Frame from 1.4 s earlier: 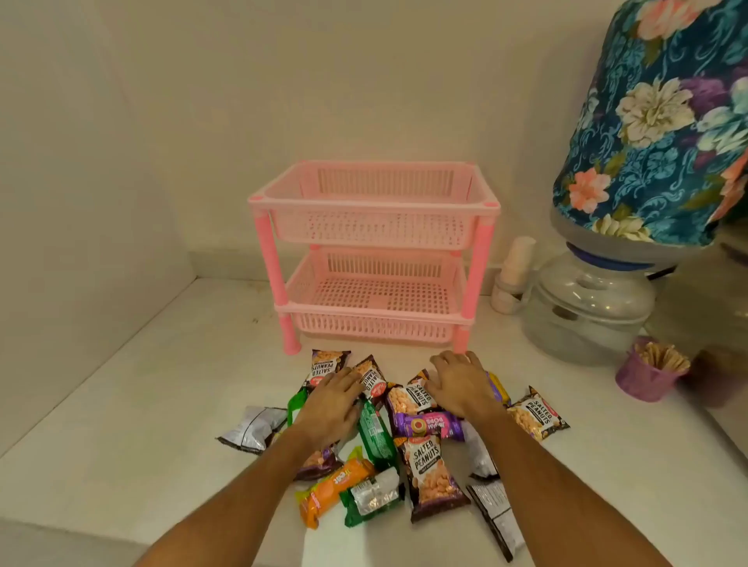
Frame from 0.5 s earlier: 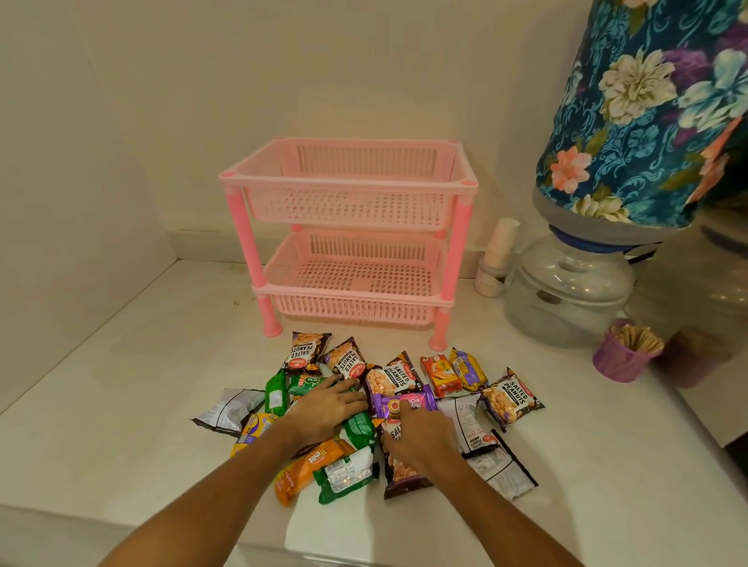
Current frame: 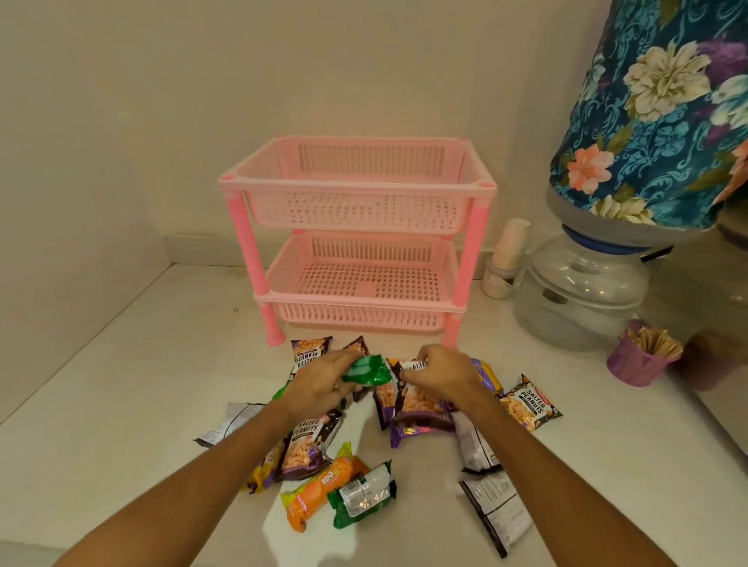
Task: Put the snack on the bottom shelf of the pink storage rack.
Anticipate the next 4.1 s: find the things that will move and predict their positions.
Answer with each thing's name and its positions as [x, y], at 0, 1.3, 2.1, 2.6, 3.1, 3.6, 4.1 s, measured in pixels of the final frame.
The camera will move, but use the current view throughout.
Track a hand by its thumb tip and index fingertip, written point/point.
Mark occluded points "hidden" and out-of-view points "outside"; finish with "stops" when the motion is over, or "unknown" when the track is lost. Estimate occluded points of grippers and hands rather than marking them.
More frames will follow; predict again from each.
green biscuit packet: [366, 372] [310, 251] [293, 283] stops
salted peanuts packet: [418, 395] [412, 289] stops
salted peanuts packet: [307, 355] [307, 355] [307, 355] [307, 355] [313, 354] [326, 343] [321, 272]
salted peanuts packet: [356, 350] [356, 350] [356, 350] [356, 350] [346, 359] [351, 307] [376, 269]
left hand: [354, 383]/[360, 350] [319, 257]/[303, 263] [323, 271]/[305, 274] [341, 331]/[335, 335] [323, 354]/[302, 344] [322, 343]/[316, 334] [317, 272]/[312, 258]
right hand: [403, 372]/[420, 368] [406, 274]/[427, 266] [352, 277]/[363, 279] [343, 356]/[356, 336] [348, 368]/[355, 340] [350, 304]/[358, 291] [380, 269]/[390, 263]

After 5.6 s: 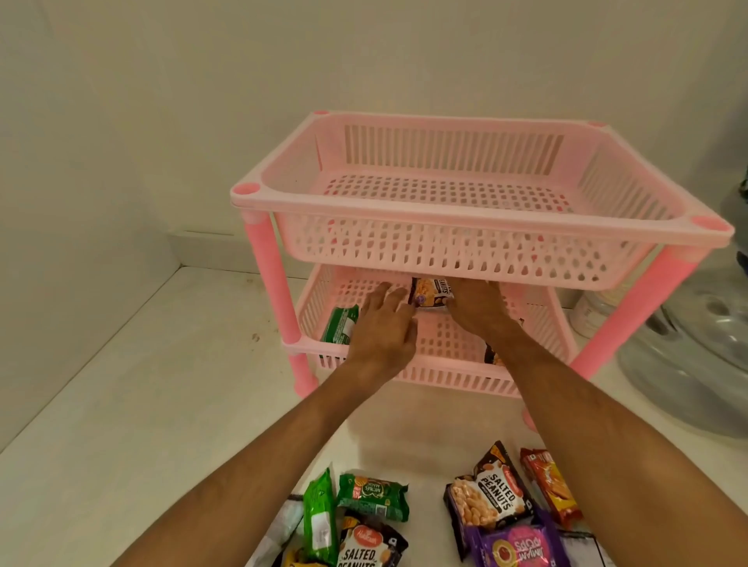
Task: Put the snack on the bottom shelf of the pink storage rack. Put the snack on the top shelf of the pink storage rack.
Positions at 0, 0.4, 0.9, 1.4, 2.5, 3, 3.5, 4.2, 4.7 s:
salted peanuts packet: [431, 292] [445, 306] stops
dark green biscuit packet: [373, 497] [373, 497] [373, 497] [374, 489] [325, 116] [335, 153] [312, 235] stops
salted peanuts packet: [368, 549] [368, 549] [368, 549] outside [448, 127] [459, 223] stops
bright green snack packet: [320, 517] [320, 517] [320, 517] [320, 517] [320, 517] [320, 517] [320, 517] [328, 525] [346, 504]
silver-backed snack packet: [278, 533] [278, 533] [278, 533] [278, 533] [278, 533] [278, 533] [278, 533] [278, 533] [265, 545]
left hand: [410, 319]/[409, 309] [407, 408]/[414, 396] [349, 485]/[374, 458] [357, 492]/[374, 467] [328, 138]/[299, 102] [329, 173]/[313, 170] [328, 172]/[313, 168] [329, 439]/[312, 443] [289, 533]/[272, 484]
right hand: [449, 302]/[450, 272] [442, 344]/[439, 311] [394, 546]/[363, 503] outside/[352, 544] [463, 126]/[495, 145] [467, 144]/[487, 159] [338, 331]/[342, 334] [347, 524]/[306, 506] [368, 489]/[343, 470]

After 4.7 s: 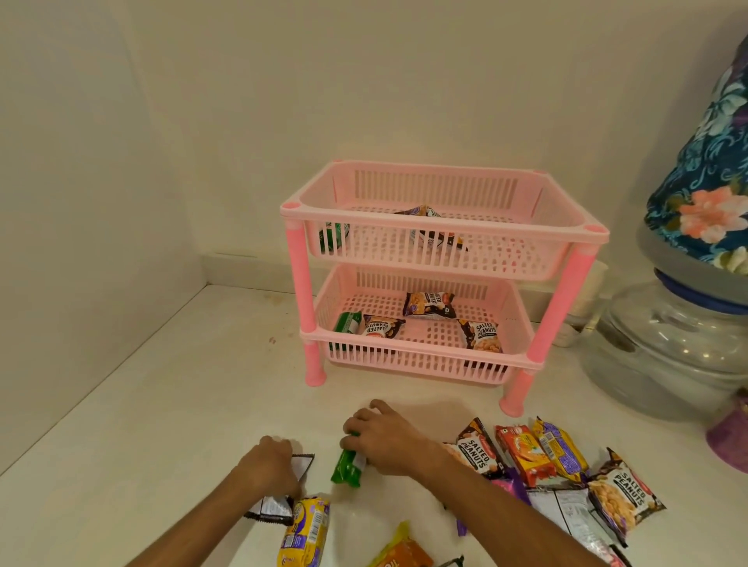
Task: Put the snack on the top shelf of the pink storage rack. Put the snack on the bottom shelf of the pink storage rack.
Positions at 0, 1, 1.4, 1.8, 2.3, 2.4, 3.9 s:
bright green snack packet: [349, 464] [489, 168] [500, 210] [486, 240] stops
silver-backed snack packet: [283, 489] [391, 216] [401, 161] [385, 195] [389, 227] stops
orange snack packet: [401, 551] [401, 551] [401, 551] [401, 551] [401, 551] [401, 551] [388, 534]
salted peanuts packet: [475, 452] [475, 452] [475, 452] [475, 452] [475, 452] [475, 452] [451, 434]
left hand: [301, 486]/[287, 450] [404, 215]/[395, 174] [412, 163]/[394, 143] [389, 187]/[376, 185] [390, 199]/[377, 198] [395, 188]/[380, 191] [407, 532]/[390, 508]
right hand: [368, 450]/[347, 435] [480, 181]/[510, 180] [491, 220]/[511, 206] [497, 192]/[516, 191] [437, 196]/[455, 209] [429, 218]/[445, 228] [447, 439]/[453, 426]

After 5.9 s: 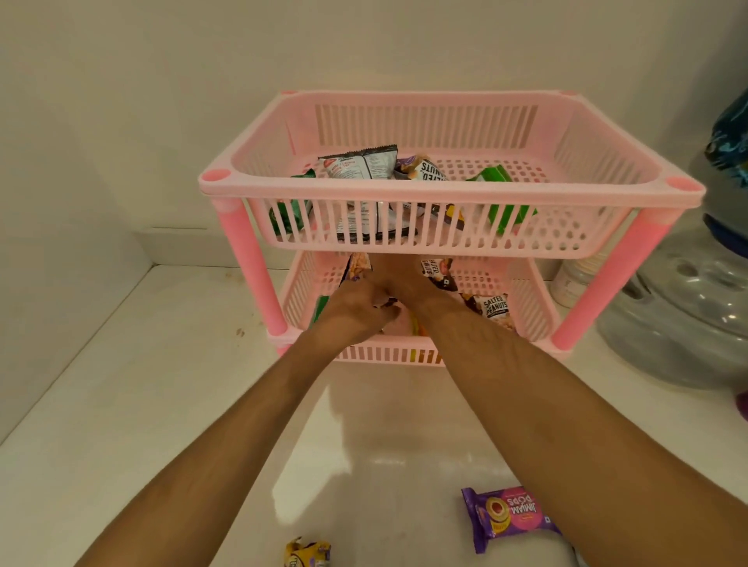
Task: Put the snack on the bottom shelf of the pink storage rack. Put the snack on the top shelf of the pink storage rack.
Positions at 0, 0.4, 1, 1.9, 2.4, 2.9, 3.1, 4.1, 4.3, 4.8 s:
yellow and purple biscuit packet: [307, 553] [307, 553] outside [372, 418] [403, 114] [428, 102] [449, 108] [435, 147] stops
purple Jimjam Pops packet: [510, 513] [510, 513] [510, 513] [490, 450] [552, 148] [547, 152] [526, 168] [539, 188] stops
left hand: [395, 305]/[395, 296] [373, 365]/[375, 355] outside [371, 446]/[384, 393] [428, 135]/[402, 105] [458, 106]/[417, 109] [473, 118]/[434, 109] [609, 280]/[628, 258] [576, 491]/[589, 456] outside

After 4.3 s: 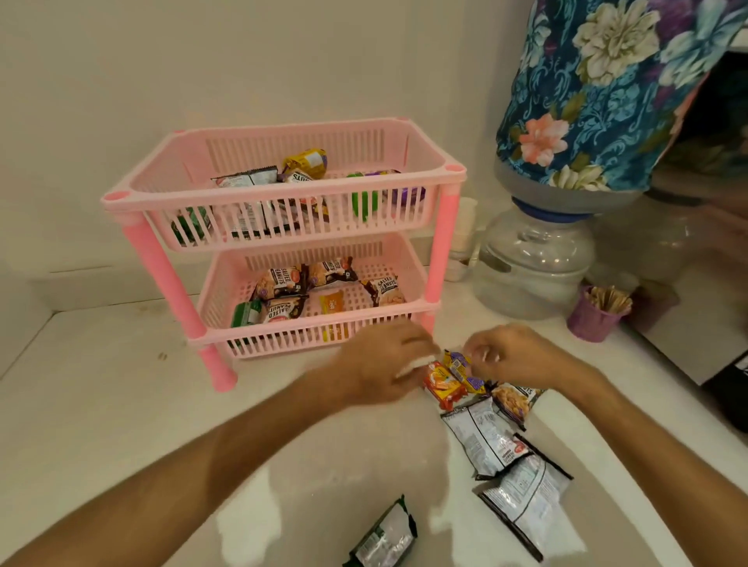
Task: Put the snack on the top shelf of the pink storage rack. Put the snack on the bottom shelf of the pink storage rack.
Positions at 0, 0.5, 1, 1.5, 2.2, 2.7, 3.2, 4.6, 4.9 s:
green and silver biscuit packet: [383, 538] [385, 548] [372, 488] [240, 199] [193, 130] [213, 175] stops
silver-backed snack packet: [484, 436] [475, 433] [433, 395] [365, 179] [351, 136] [366, 160] stops
red and orange biscuit packet: [443, 385] [443, 385] [443, 385] [443, 385] [443, 385] [443, 385] [443, 385] [413, 412] [460, 401]
left hand: [427, 377]/[435, 354] outside/[398, 485] [387, 491]/[377, 439] [262, 212]/[228, 147] [208, 146]/[186, 107] [219, 145]/[201, 113] [309, 116]/[310, 102] [431, 368]/[449, 341] [456, 372]/[460, 354]
right hand: [470, 377]/[465, 362] [470, 447]/[486, 401] [435, 403]/[434, 352] [368, 190]/[368, 130] [359, 146]/[350, 104] [353, 122]/[339, 77] [368, 164]/[363, 135] [432, 426]/[426, 399] [462, 394]/[454, 375]

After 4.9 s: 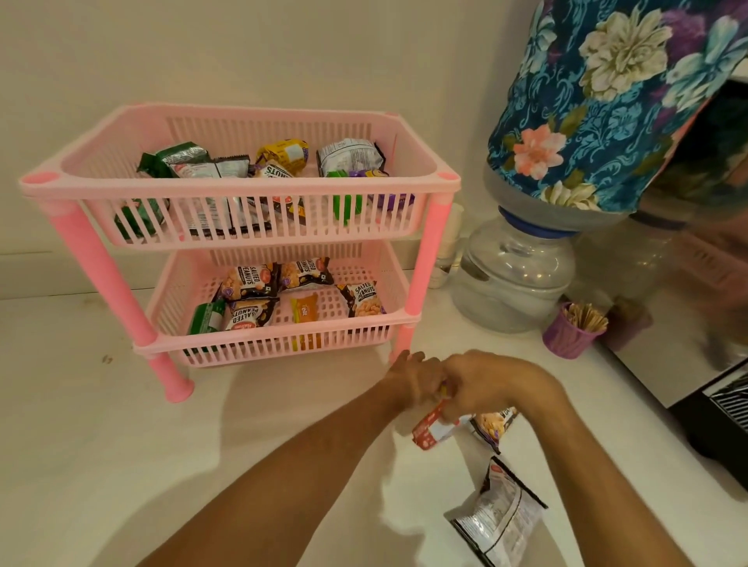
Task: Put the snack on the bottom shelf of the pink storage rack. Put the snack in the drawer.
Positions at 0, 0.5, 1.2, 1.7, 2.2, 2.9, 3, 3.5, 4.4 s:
red and orange biscuit packet: [438, 426] [349, 297] [349, 272] [342, 269] [352, 267] stops
yellow and purple biscuit packet: [434, 391] [416, 393] [320, 293] [326, 288] [334, 308] [334, 308] [334, 308] [334, 308] hidden
left hand: [433, 389]/[438, 369] [394, 394]/[400, 366] [320, 309]/[303, 281] [332, 299]/[305, 279] [339, 321]/[330, 295] [415, 459]/[399, 419] [426, 478]/[408, 437] outside/[471, 562] outside
right hand: [442, 423]/[434, 400] [343, 283]/[358, 285] [348, 263]/[349, 255] [348, 252]/[351, 243] [349, 291]/[341, 288] [483, 441]/[477, 439] [506, 463]/[500, 458] outside outside

